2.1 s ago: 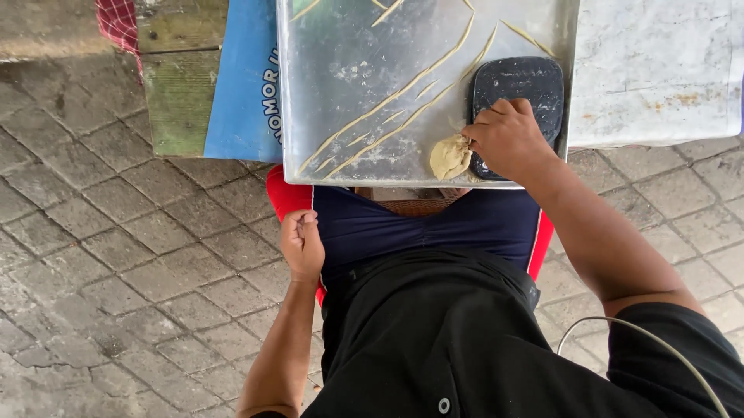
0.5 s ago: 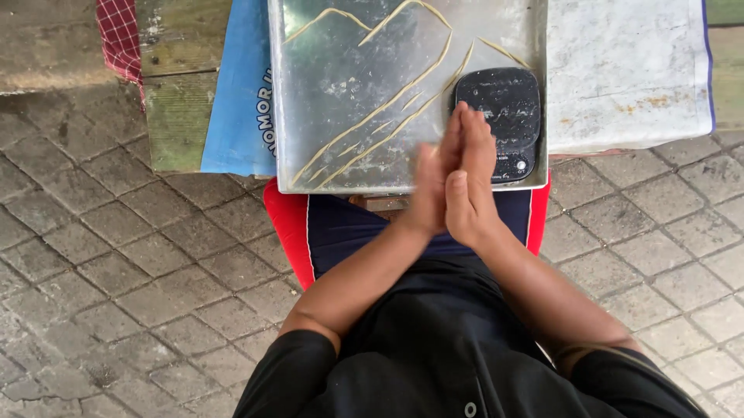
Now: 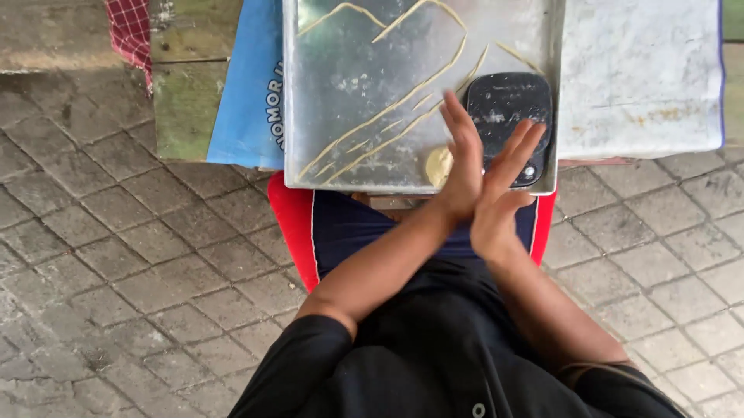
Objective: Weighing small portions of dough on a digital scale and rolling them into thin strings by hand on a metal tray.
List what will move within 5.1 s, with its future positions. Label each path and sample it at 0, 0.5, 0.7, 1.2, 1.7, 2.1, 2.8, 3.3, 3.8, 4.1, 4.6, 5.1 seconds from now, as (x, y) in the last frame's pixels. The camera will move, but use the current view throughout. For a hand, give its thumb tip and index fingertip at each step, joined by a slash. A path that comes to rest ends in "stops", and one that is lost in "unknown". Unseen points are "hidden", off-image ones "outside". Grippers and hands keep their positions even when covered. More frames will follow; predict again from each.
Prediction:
short thin dough string: hidden hidden (457, 183) (436, 162) (415, 143) (412, 149) (451, 78) stops
left hand: (528, 166)/(504, 122) (425, 150)/(459, 115) (387, 143)/(474, 118) (378, 145)/(442, 107) (362, 128)/(413, 93) (365, 134)/(404, 106) (284, 236)/(314, 212) (282, 232)/(313, 208) stops
right hand: (485, 141)/(517, 106) (540, 136)/(556, 82) (574, 139)/(565, 77) (431, 183)/(436, 167) (421, 145)/(416, 139) (413, 152)/(418, 145) (463, 62)/(455, 65) (452, 80)/(452, 81) (452, 81)/(450, 77) (469, 64)/(464, 64) (452, 84)/(450, 78) (451, 82)/(451, 79)

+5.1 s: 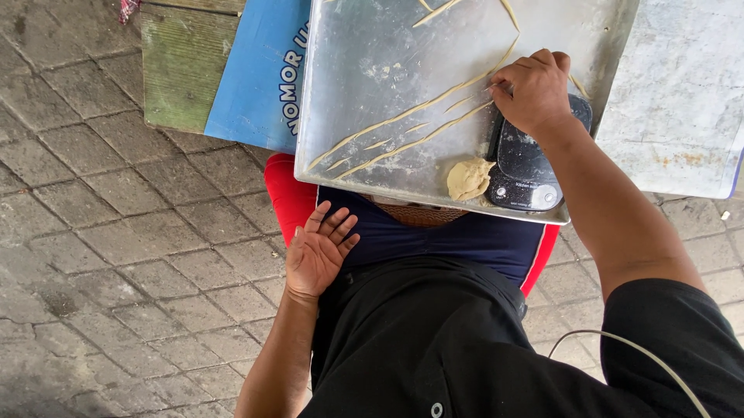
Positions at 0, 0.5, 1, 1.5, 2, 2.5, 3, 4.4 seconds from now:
left hand: (297, 227)/(328, 204) (299, 226)/(329, 204) (308, 223)/(335, 203) (316, 223)/(341, 205) (483, 208)/(480, 169) (471, 187)/(476, 161) (469, 181)/(472, 159) (560, 202)/(565, 166)
right hand: (493, 87)/(494, 84) (510, 76)/(510, 71) (494, 166)/(496, 159) (499, 161)/(500, 159) (540, 148)/(540, 142) (540, 146)/(540, 145) (545, 152)/(540, 147) (585, 233)/(622, 157)

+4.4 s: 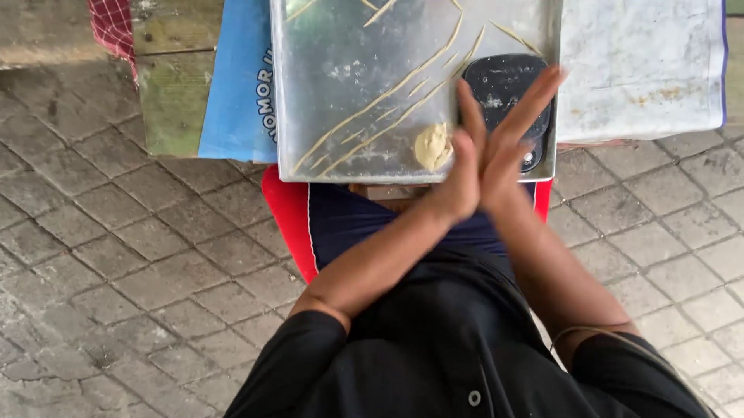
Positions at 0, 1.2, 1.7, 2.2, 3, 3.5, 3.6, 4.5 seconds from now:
short thin dough string: hidden hidden hidden (451, 171) (471, 46) (472, 37) (474, 32) (461, 48)
left hand: (515, 150)/(504, 111) (389, 136)/(459, 106) (404, 141)/(473, 123) (384, 137)/(467, 120) (326, 208)/(378, 198) (277, 236)/(327, 221) (276, 235)/(326, 220) (277, 230)/(325, 214)
right hand: (519, 156)/(545, 85) (465, 136)/(491, 104) (437, 150)/(476, 81) (454, 159)/(461, 148) (470, 44)/(469, 46) (478, 34)/(473, 35) (485, 22)/(482, 23) (478, 32)/(471, 42)

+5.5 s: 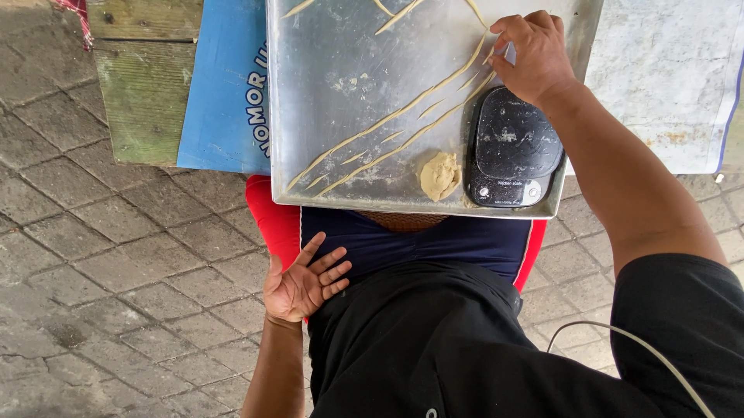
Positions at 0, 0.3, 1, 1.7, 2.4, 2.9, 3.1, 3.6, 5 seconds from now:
pale dough lump: (439, 175) (439, 175) (434, 182) (449, 201) (480, 258) (479, 328) (503, 315) (491, 303) (465, 258)
left hand: (272, 256)/(323, 235) (272, 256)/(323, 235) (275, 258)/(326, 235) (364, 266)/(380, 228) (495, 264)/(487, 245) (539, 353)/(509, 347) (463, 334)/(487, 247) (490, 283)/(467, 208) (447, 227)/(479, 202)
right hand: (494, 58)/(495, 29) (494, 58)/(495, 31) (437, 203)/(431, 168) (455, 207)/(447, 185) (510, 275)/(528, 222) (570, 330)/(515, 311) (566, 390)/(527, 290) (546, 280)/(503, 259) (498, 285)/(477, 263)

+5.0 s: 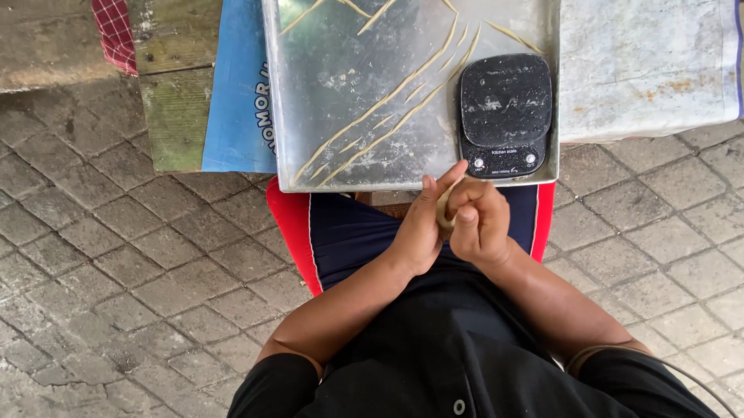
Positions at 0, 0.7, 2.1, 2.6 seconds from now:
left hand: (422, 176)/(459, 158) (449, 189)/(464, 182) (449, 193)/(454, 208) (432, 192)/(430, 176)
right hand: (467, 214)/(453, 205) (502, 239)/(496, 172) (500, 206)/(487, 148) (447, 208)/(468, 185)

